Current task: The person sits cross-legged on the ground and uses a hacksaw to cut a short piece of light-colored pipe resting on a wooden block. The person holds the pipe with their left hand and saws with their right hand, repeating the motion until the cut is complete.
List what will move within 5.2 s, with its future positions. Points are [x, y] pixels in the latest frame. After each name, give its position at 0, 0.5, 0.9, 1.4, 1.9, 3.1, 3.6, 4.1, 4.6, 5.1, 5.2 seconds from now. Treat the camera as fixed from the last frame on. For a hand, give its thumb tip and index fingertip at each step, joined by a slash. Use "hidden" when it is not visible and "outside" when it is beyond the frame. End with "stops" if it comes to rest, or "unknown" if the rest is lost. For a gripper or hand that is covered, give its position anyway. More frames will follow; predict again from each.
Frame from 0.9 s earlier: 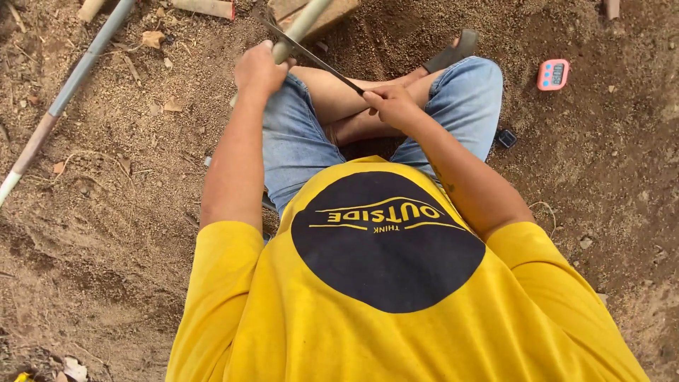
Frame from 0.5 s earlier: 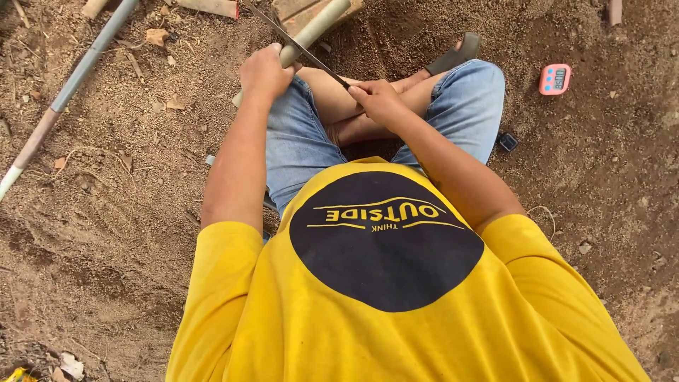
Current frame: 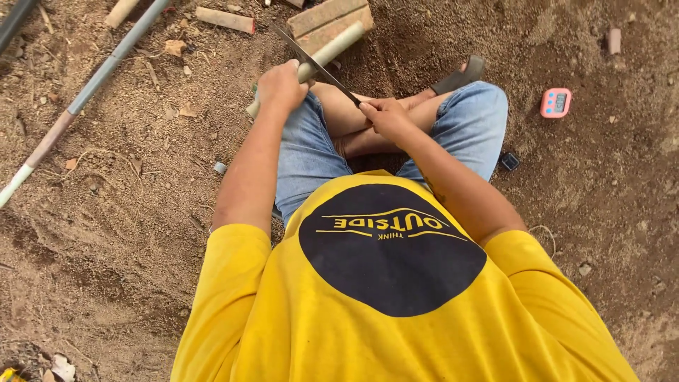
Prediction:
dark hacksaw blade: [317, 66] [329, 70] [340, 72] [332, 61] [330, 60] [333, 69] [334, 66] [340, 71] [331, 70] [317, 69] [317, 72]
short light-colored pipe: [307, 70] [308, 65] [300, 54] [299, 52] [304, 50] [304, 57] [302, 56] [296, 53] [292, 54] [282, 58] [278, 57]
left hand: [310, 81]/[298, 80] [308, 81]/[297, 69] [305, 71]/[294, 57] [305, 67]/[296, 58] [312, 68]/[298, 58] [310, 71]/[298, 63] [306, 72]/[295, 62] [304, 68]/[292, 59] [298, 69]/[286, 55] [288, 70]/[276, 64] [286, 71]/[272, 62]
right hand: [364, 107]/[359, 115] [371, 103]/[369, 112] [385, 107]/[383, 123] [372, 95]/[368, 97] [366, 93]/[361, 102] [366, 99]/[363, 105] [368, 96]/[365, 102] [379, 105]/[377, 112] [370, 103]/[369, 111] [353, 102]/[353, 109] [359, 105]/[358, 112]

